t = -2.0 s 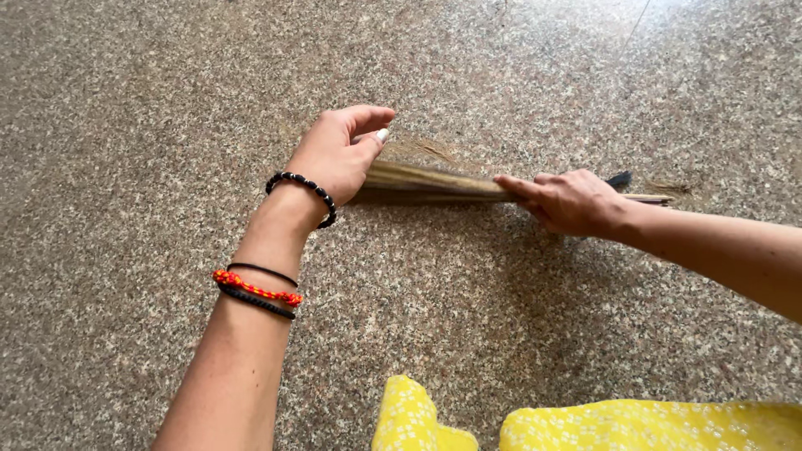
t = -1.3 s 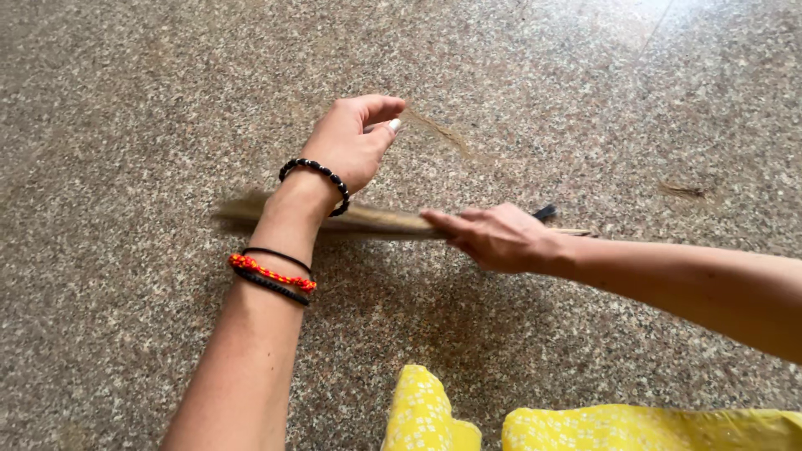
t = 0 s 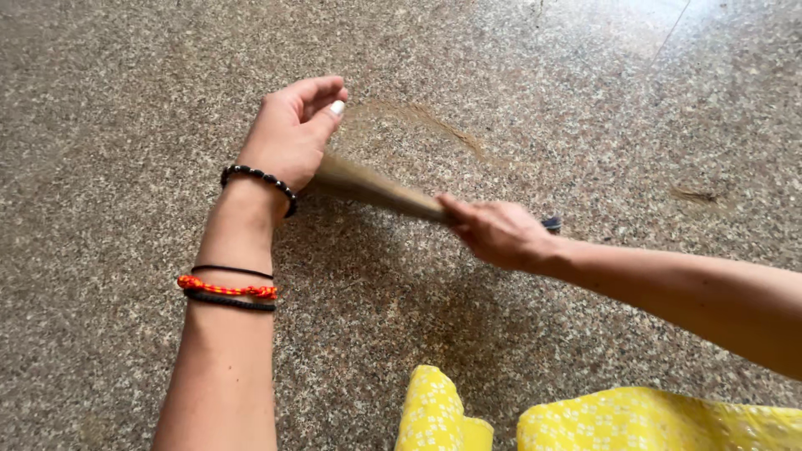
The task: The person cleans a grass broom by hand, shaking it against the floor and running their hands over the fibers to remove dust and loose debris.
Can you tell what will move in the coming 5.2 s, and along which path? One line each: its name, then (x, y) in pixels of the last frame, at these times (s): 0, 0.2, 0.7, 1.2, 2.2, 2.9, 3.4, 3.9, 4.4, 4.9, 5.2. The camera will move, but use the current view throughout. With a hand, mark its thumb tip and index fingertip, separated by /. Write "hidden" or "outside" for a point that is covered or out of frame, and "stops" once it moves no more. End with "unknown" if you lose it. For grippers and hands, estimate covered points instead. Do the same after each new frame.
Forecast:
grass broom: (420, 205) (393, 250) (418, 190) (433, 164) (356, 295) (369, 248) (377, 205) (367, 313) (345, 307) (352, 240) (348, 244)
left hand: (343, 106)/(345, 80) (345, 114)/(345, 86) (348, 113)/(349, 88) (352, 113)/(349, 101) (356, 154)/(344, 141) (336, 158)/(324, 151) (314, 162)/(310, 159) (285, 177)/(282, 164) (291, 199)/(284, 182) (295, 203)/(258, 174) (292, 203)/(244, 170)
right hand: (449, 217)/(434, 192) (422, 255)/(408, 235) (443, 201)/(433, 184) (457, 174)/(453, 163) (387, 292)/(347, 285) (400, 246)/(373, 235) (405, 207)/(384, 193) (400, 303)/(372, 293) (371, 302)/(346, 298) (384, 239)/(356, 230) (382, 245)/(361, 230)

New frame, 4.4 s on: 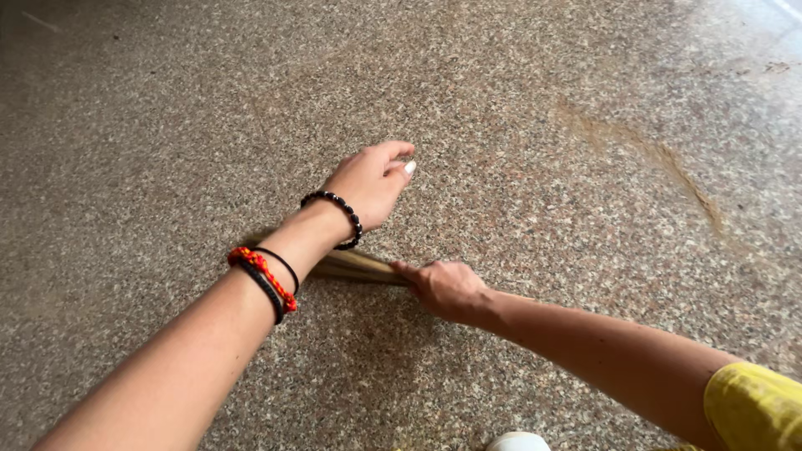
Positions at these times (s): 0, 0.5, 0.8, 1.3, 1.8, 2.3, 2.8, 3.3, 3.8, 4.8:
grass broom: (382, 272) (424, 225) (419, 225) (399, 237) (441, 191) (426, 226) (448, 212) (496, 176) (466, 211) (568, 197)
left hand: (404, 168)/(407, 148) (404, 172)/(393, 130) (403, 171)/(385, 120) (407, 180)/(388, 128) (405, 171)/(383, 126) (407, 159)/(385, 111) (405, 159)/(385, 117) (408, 161)/(390, 116) (415, 159)/(403, 118) (420, 157)/(414, 115)
right hand: (404, 282)/(387, 264) (450, 243)/(433, 219) (445, 246)/(437, 222) (421, 251)/(405, 225) (456, 214)/(446, 191) (459, 244)/(445, 225) (473, 232)/(455, 205) (506, 209)/(506, 176) (487, 244)/(472, 219) (585, 223)/(566, 188)

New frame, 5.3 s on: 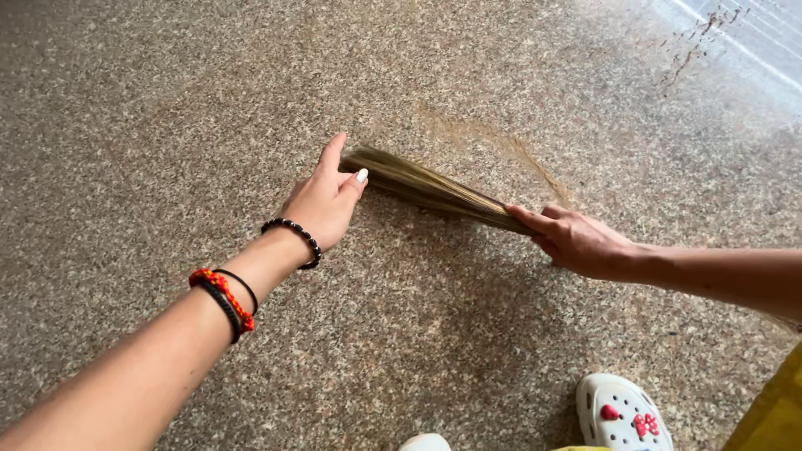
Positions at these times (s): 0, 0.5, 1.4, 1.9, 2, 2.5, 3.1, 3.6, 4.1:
grass broom: (495, 215) (499, 214) (554, 247) (566, 232) (575, 253) (594, 236) (547, 231) (514, 220) (534, 190)
left hand: (361, 177)/(336, 132) (361, 171)/(338, 129) (357, 165)/(338, 125) (360, 165)/(343, 123) (359, 165)/(341, 124) (364, 165)/(346, 125) (366, 171)/(357, 134) stops
right hand: (530, 238)/(504, 214) (531, 232)/(509, 205) (597, 264)/(574, 237) (604, 253)/(583, 219) (621, 266)/(600, 235) (635, 247)/(636, 243) (588, 241)/(602, 251) (541, 230)/(553, 236) (562, 210)/(578, 220)

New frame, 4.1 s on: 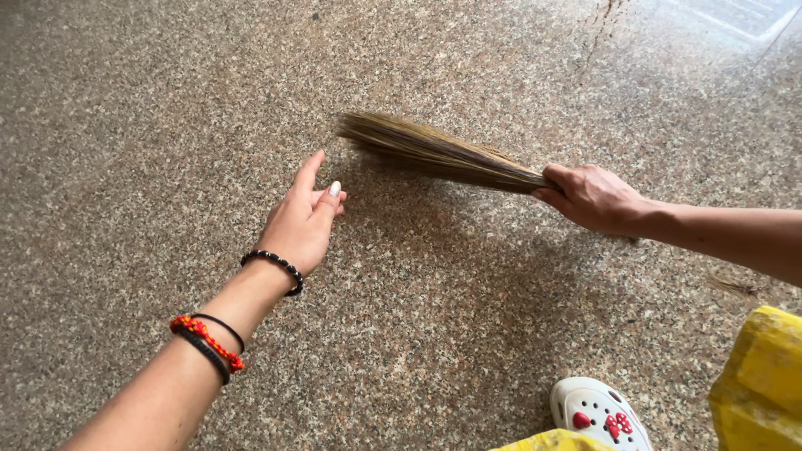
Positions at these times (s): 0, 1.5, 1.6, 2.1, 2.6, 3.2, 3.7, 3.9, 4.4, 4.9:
grass broom: (508, 177) (502, 183) (494, 186) (422, 258) (447, 215) (451, 234) (470, 231) (487, 223) (510, 286) (524, 231)
left hand: (335, 189)/(318, 151) (331, 189)/(316, 148) (331, 188)/(315, 148) (339, 179)/(321, 138) (337, 174)/(319, 135) (347, 168)/(327, 126) (358, 169)/(346, 125) (363, 185)/(357, 138) (348, 199)/(348, 131) (355, 187)/(361, 124)
right hand: (539, 192)/(556, 198) (526, 202)/(537, 212) (522, 205)/(531, 216) (452, 265)/(426, 253) (476, 221)/(452, 210) (487, 239)/(464, 223) (496, 257)/(481, 228) (511, 254)/(501, 225) (550, 311)/(527, 276) (556, 260)/(541, 232)

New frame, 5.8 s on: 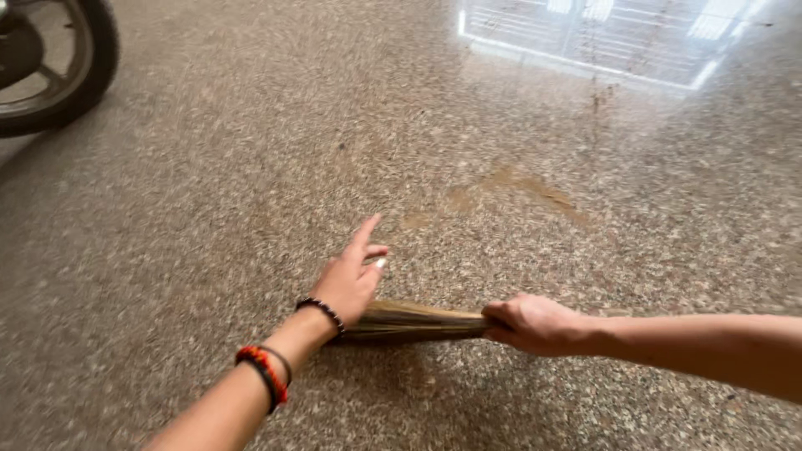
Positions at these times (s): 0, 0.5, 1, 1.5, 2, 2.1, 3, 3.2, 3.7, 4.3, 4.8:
grass broom: (461, 324) (505, 291) (500, 288) (486, 296) (513, 264) (497, 279) (458, 284) (480, 266) (433, 348) (397, 373) (409, 302)
left hand: (373, 269)/(371, 219) (388, 219)/(382, 180) (384, 209)/(383, 185) (379, 210)/(377, 179) (365, 210)/(370, 176) (366, 206)/(367, 182) (365, 213)/(377, 211) (374, 217)/(379, 212) (363, 224)/(370, 216) stops
right hand: (486, 328)/(502, 335) (525, 309)/(519, 308) (526, 306)/(528, 315) (510, 309)/(491, 294) (530, 284)/(526, 258) (519, 298)/(508, 275) (481, 289)/(467, 294) (498, 281)/(484, 266) (456, 352)/(445, 331) (416, 366)/(398, 350) (425, 306)/(420, 301)

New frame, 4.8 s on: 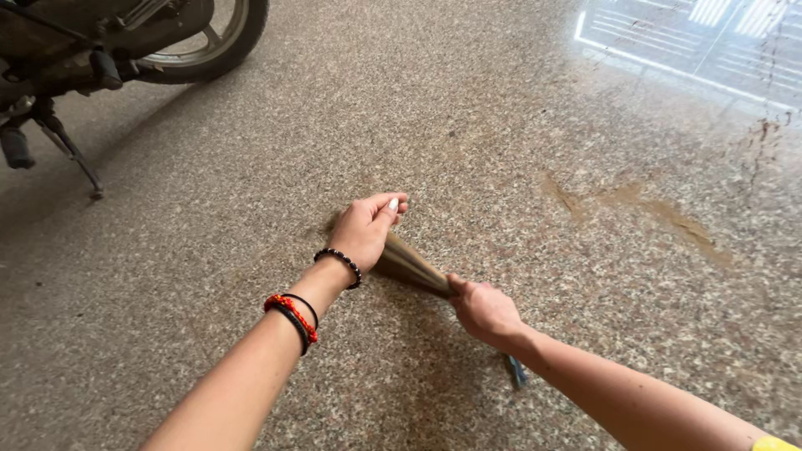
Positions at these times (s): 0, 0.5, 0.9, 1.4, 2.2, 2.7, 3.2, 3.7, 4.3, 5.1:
grass broom: (436, 283) (462, 272) (425, 297) (468, 249) (544, 275) (583, 258) (655, 211) (702, 329) (767, 391) outside
left hand: (396, 203)/(405, 196) (396, 203)/(404, 197) (400, 205)/(408, 198) (403, 207)/(408, 195) (415, 207)/(422, 198) (435, 208)/(446, 200) (445, 216)/(455, 204) (564, 209)/(569, 187) (598, 255)/(610, 224) (631, 272)/(644, 248)
right hand: (450, 290)/(448, 284) (474, 290)/(476, 269) (448, 312)/(434, 286) (487, 261)/(479, 241) (566, 289)/(551, 261) (595, 273)/(576, 245) (659, 222)/(655, 218) (734, 345)/(756, 359) outside outside

